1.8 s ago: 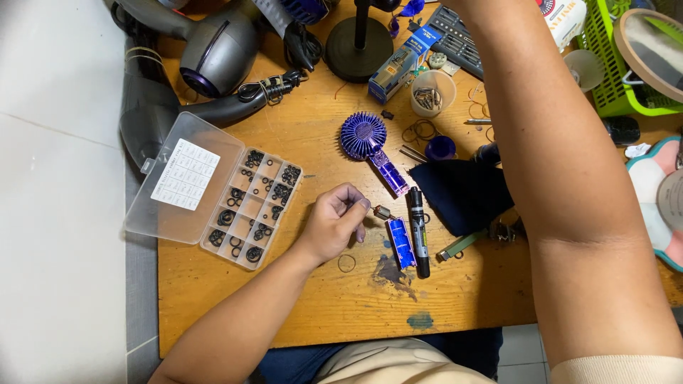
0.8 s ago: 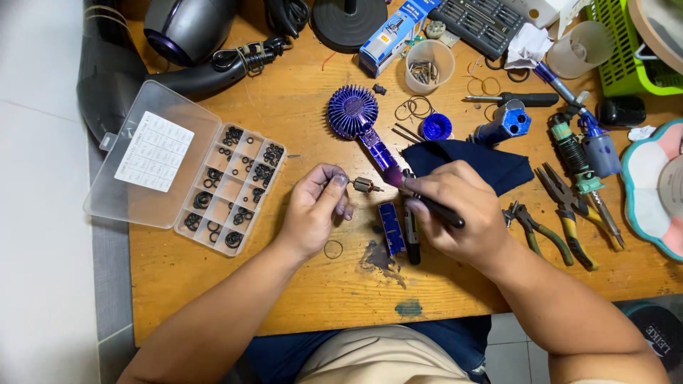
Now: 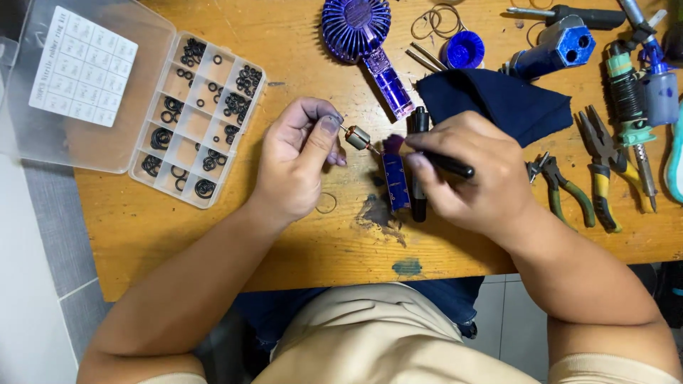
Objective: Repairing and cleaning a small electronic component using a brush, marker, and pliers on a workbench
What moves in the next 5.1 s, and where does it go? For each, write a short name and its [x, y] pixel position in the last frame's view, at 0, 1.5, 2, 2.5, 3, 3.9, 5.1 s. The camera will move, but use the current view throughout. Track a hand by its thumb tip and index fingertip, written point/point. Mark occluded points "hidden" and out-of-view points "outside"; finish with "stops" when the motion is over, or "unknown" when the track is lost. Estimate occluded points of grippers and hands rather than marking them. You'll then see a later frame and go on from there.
black-handled brush with purple bristles: [429, 157] [406, 183] [422, 161] [439, 164] [436, 154] [432, 164] hidden
left hand: [331, 119]/[338, 120] [335, 127]/[350, 110] [360, 141]/[362, 114] [358, 141]/[362, 119] [362, 142]/[364, 116] [362, 147]/[364, 111] [364, 139]/[373, 117]
right hand: [418, 160]/[411, 145] [395, 185]/[386, 161] [411, 169]/[411, 146] [426, 167]/[417, 144] [422, 157]/[417, 138] [420, 172]/[413, 147] outside

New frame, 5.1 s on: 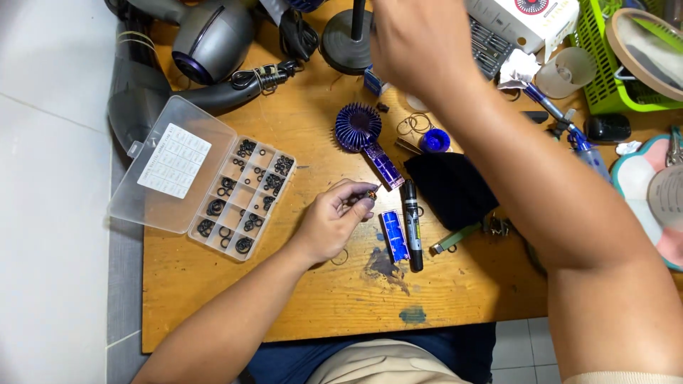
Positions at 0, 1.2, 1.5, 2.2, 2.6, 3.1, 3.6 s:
black-handled brush with purple bristles: hidden [424, 208] [428, 208] [410, 212] [422, 202] [419, 213] [421, 199]
right hand: [395, 13]/outside [417, 211]/[407, 197] [420, 215]/[409, 201] [400, 216]/[394, 206] [410, 203]/[406, 192] [410, 217]/[400, 206] [411, 201]/[406, 190]

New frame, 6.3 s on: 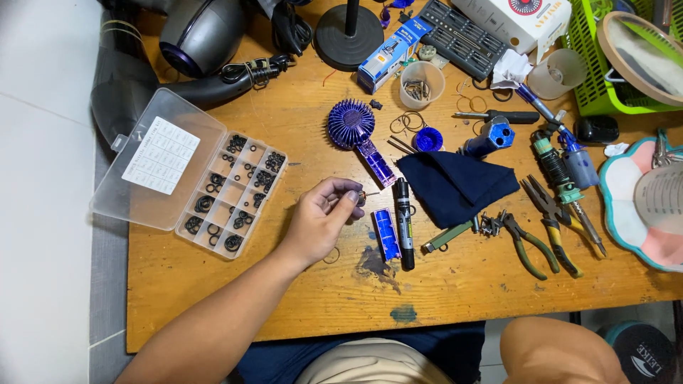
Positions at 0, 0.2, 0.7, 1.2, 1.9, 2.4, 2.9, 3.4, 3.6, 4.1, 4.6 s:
small motor rotor with copper windings: [359, 197] [360, 198] [358, 190] [362, 201] [359, 196] [361, 197] [359, 194] [360, 194] [362, 196] [345, 194] [343, 185]
black-handled brush with purple bristles: hidden hidden [406, 207] [421, 214] [416, 205] [421, 203] [409, 207] [412, 215] [423, 203] [375, 213] [369, 216]
left hand: [352, 196]/[359, 188] [352, 196]/[358, 189] [352, 196]/[356, 182] [357, 206]/[358, 192] [362, 205]/[361, 184] [358, 203]/[358, 184] [357, 202]/[358, 184] [361, 204]/[360, 185] [363, 204]/[363, 185] [338, 190]/[346, 184] [338, 192]/[343, 177]
right hand: outside outside [397, 208]/[386, 199] [405, 220]/[396, 209] [406, 207]/[400, 194] [408, 205]/[401, 191] [398, 210]/[391, 199] [402, 218]/[394, 207] [414, 205]/[407, 191] [396, 230]/[369, 213] [444, 219]/[435, 208]

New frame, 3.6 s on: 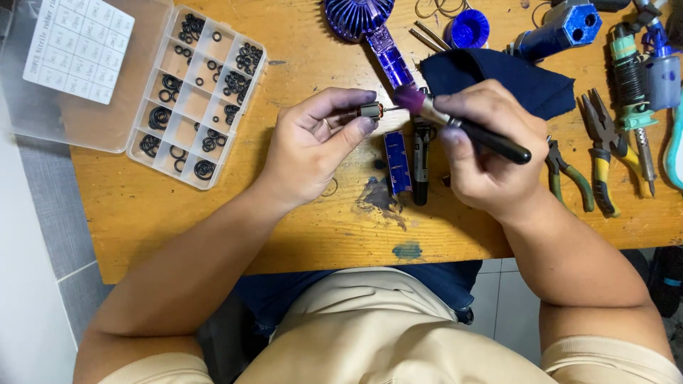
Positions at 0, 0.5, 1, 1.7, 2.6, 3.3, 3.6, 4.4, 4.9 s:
small motor rotor with copper windings: [370, 111] [347, 108] [344, 94] [363, 103] [402, 125] [410, 117] [404, 124] [350, 108] [351, 99]
black-handled brush with purple bristles: [460, 125] [386, 135] [377, 140] stops
black marker pen: [420, 151] [420, 151] [420, 151] [420, 151] [420, 151] [420, 151] [420, 151] [420, 151] [434, 134]
small black marker cap: [419, 193] [419, 193] [419, 193] [419, 193] [419, 193] [419, 193] [419, 193] [419, 193] [439, 171]
slim green lighter: hidden hidden [462, 173] [481, 88] [475, 113] [482, 104] [474, 108] [460, 139] hidden
left hand: [370, 122]/[373, 95] [337, 102]/[348, 93] [336, 105]/[344, 82] [359, 120]/[357, 95] [376, 141]/[377, 139] [374, 139]/[367, 108] [381, 137]/[377, 117] [351, 121]/[344, 105] [354, 113]/[348, 100]
right hand: [446, 127]/[436, 107] [410, 158]/[378, 135] [474, 145]/[465, 129] [478, 99]/[487, 79] [433, 116]/[433, 117] [437, 108]/[439, 110] [431, 114]/[432, 116] [456, 149]/[466, 129] [443, 161]/[421, 149]

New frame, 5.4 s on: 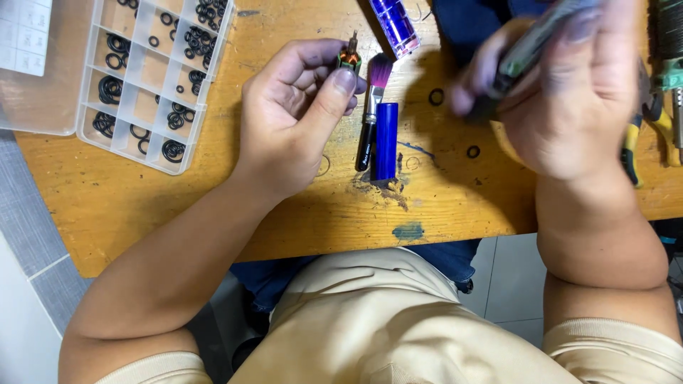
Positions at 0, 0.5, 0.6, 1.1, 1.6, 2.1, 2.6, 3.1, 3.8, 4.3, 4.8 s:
small motor rotor with copper windings: [348, 61] [356, 67] [356, 69] [357, 68] [359, 72] [362, 75] [362, 74] [369, 80] [364, 76] [366, 86] [313, 58]
black marker pen: [525, 55] [464, 54] [463, 55] [560, 45] [507, 48] [498, 46] [468, 44] [488, 38] [561, 94] [486, 57] [545, 100]
small black marker cap: [482, 109] [463, 127] [469, 145] [470, 139] [472, 133] [465, 123] [459, 114] [454, 105] [406, 89] [421, 76] [354, 79]
left hand: [349, 78]/[348, 52] [355, 84]/[357, 59] [355, 87]/[354, 59] [356, 84]/[358, 61] [360, 87]/[361, 67] [362, 92]/[362, 70] [360, 92]/[360, 70] [368, 98]/[366, 73] [364, 97]/[363, 72] [362, 108]/[370, 76] [300, 66]/[322, 51]
right hand: [576, 21]/outside [467, 63]/[454, 43] [456, 63]/outside [477, 65]/[469, 29] [509, 58]/[480, 31] [506, 46]/[477, 22] [471, 57]/[440, 58] [487, 49]/[473, 29] [525, 90]/[544, 46] [422, 87]/[455, 71] [592, 125]/[508, 66]

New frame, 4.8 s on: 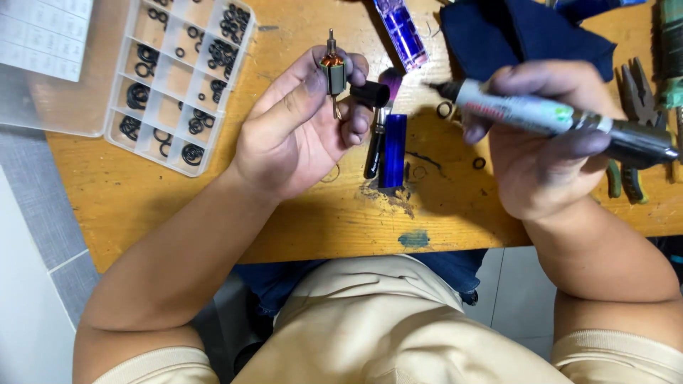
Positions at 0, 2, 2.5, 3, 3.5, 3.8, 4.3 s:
small motor rotor with copper windings: [333, 75] [355, 87] [361, 89] [359, 89] [371, 89] [376, 92] [378, 93]
black marker pen: [550, 117] [412, 159] stops
small black marker cap: [369, 94] [413, 110] stops
blue marker pen: hidden hidden hidden [631, 5] [460, 111] [470, 105] [480, 118]
left hand: [321, 82]/[342, 68] [352, 98]/[356, 73] [357, 102]/[360, 81] [358, 102]/[358, 82] [366, 106]/[368, 87] [375, 112]/[378, 93] [374, 106]/[376, 92]

